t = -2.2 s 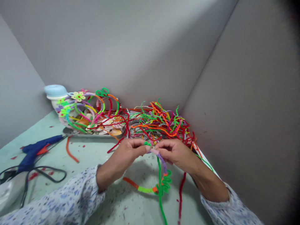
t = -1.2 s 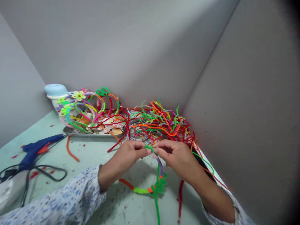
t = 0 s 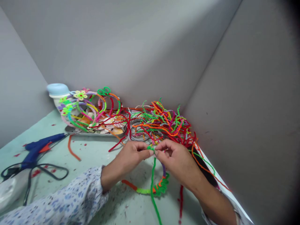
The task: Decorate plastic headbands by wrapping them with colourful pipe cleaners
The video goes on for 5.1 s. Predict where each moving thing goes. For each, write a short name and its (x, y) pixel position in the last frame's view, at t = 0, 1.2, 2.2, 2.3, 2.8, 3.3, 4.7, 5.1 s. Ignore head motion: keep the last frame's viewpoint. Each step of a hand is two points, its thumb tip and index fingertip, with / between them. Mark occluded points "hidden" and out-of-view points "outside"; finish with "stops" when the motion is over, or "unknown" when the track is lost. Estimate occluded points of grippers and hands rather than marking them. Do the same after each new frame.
multicoloured headband with green loops: (164, 169) (163, 164) (165, 163) (165, 163) (165, 164) (160, 163) stops
right hand: (158, 151)/(156, 150) (155, 148)/(157, 153) (156, 149)/(155, 152) (156, 153)/(157, 158) (156, 162)/(158, 164) (156, 152)/(156, 154) (156, 150)/(155, 145) (157, 154)/(158, 157)

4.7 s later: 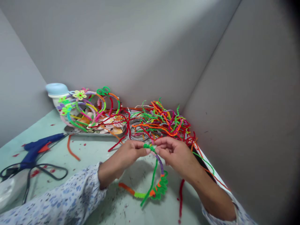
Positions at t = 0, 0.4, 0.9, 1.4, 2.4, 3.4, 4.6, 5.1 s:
green pipe cleaner: (157, 162) (155, 161) (151, 158) stops
right hand: (156, 150)/(154, 145) (156, 153)/(157, 156) (154, 151)/(155, 151) (157, 151)/(155, 148) (159, 150)/(155, 148) (153, 150)/(151, 150) (153, 150)/(152, 152) (154, 150)/(153, 153)

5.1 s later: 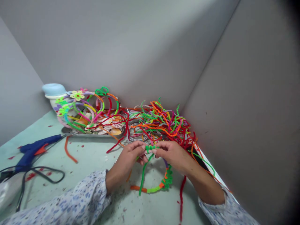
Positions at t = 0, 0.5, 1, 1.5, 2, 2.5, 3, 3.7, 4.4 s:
left hand: (148, 147)/(150, 151) (148, 148)/(149, 153) (147, 151)/(148, 153) (147, 148)/(148, 152) (148, 150)/(148, 155) (152, 153)/(150, 154) (151, 152)/(150, 154) (151, 150)/(151, 151) (155, 153)/(153, 153)

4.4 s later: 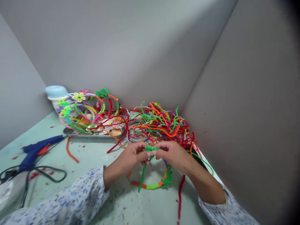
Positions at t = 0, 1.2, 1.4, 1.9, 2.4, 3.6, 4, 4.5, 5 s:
multicoloured headband with green loops: (166, 164) (167, 165) (166, 166) (164, 171) (166, 171) (165, 167) (164, 165) (156, 151) (150, 144)
green pipe cleaner: (150, 159) (150, 151) (148, 158) (147, 159) (149, 160) (150, 160) (149, 159) (145, 153) (144, 151)
left hand: (154, 153)/(152, 153) (153, 156)/(153, 149) (152, 154)/(154, 150) (151, 154)/(155, 152) (152, 154)/(154, 154) (152, 154)/(153, 157) (150, 152)/(146, 158) (144, 146)/(137, 152) (142, 145)/(136, 151)
right hand: (154, 152)/(155, 156) (154, 153)/(151, 155) (152, 153)/(149, 151) (155, 151)/(152, 151) (156, 152)/(155, 157) (154, 154)/(153, 147) (152, 153)/(153, 148) (157, 144)/(157, 144) (152, 152)/(149, 151)

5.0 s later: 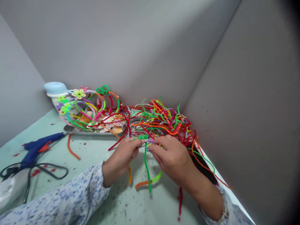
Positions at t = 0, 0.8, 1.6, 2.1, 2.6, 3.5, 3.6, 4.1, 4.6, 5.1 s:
multicoloured headband with green loops: (151, 141) (154, 148) (163, 156) (163, 156) (162, 160) stops
green pipe cleaner: (146, 148) (155, 144) (154, 147) (153, 147) (155, 151) stops
left hand: (144, 142)/(138, 148) (151, 145)/(147, 151) (155, 153)/(156, 153) (155, 152)/(155, 153) (154, 155)/(155, 157) (154, 158)/(155, 160) (154, 157)/(155, 158) (155, 154)/(153, 156) (155, 156)/(154, 157) (154, 154)/(151, 156)
right hand: (154, 149)/(151, 148) (155, 147)/(152, 146) (157, 146)/(158, 153) (158, 148)/(155, 147) (158, 152)/(158, 154) (160, 153)/(161, 152) (160, 152)/(160, 153) (160, 149)/(160, 153) stops

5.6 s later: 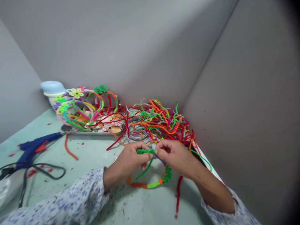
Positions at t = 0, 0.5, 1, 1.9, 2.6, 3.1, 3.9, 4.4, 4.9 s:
multicoloured headband with green loops: (163, 162) (165, 168) (163, 175) (162, 154) (160, 151) (163, 154) (162, 157) (160, 156) (158, 155)
green pipe cleaner: (152, 153) (152, 152) (152, 151) (152, 152) (150, 150) (152, 152) (153, 153) (151, 147) (150, 147)
left hand: (153, 156)/(151, 157) (153, 155)/(151, 156) (151, 155)/(150, 156) (153, 149)/(146, 150) (151, 148)/(147, 149) (153, 150)/(154, 150) (154, 152)/(151, 156) (151, 152)/(149, 154) (150, 151)/(148, 155)
right hand: (158, 152)/(157, 156) (158, 154)/(157, 156) (159, 154)/(158, 156) (156, 153)/(155, 156) (160, 147)/(157, 148) (153, 163)/(151, 162) (153, 166)/(152, 164) (155, 151)/(153, 151) (155, 150)/(153, 151)

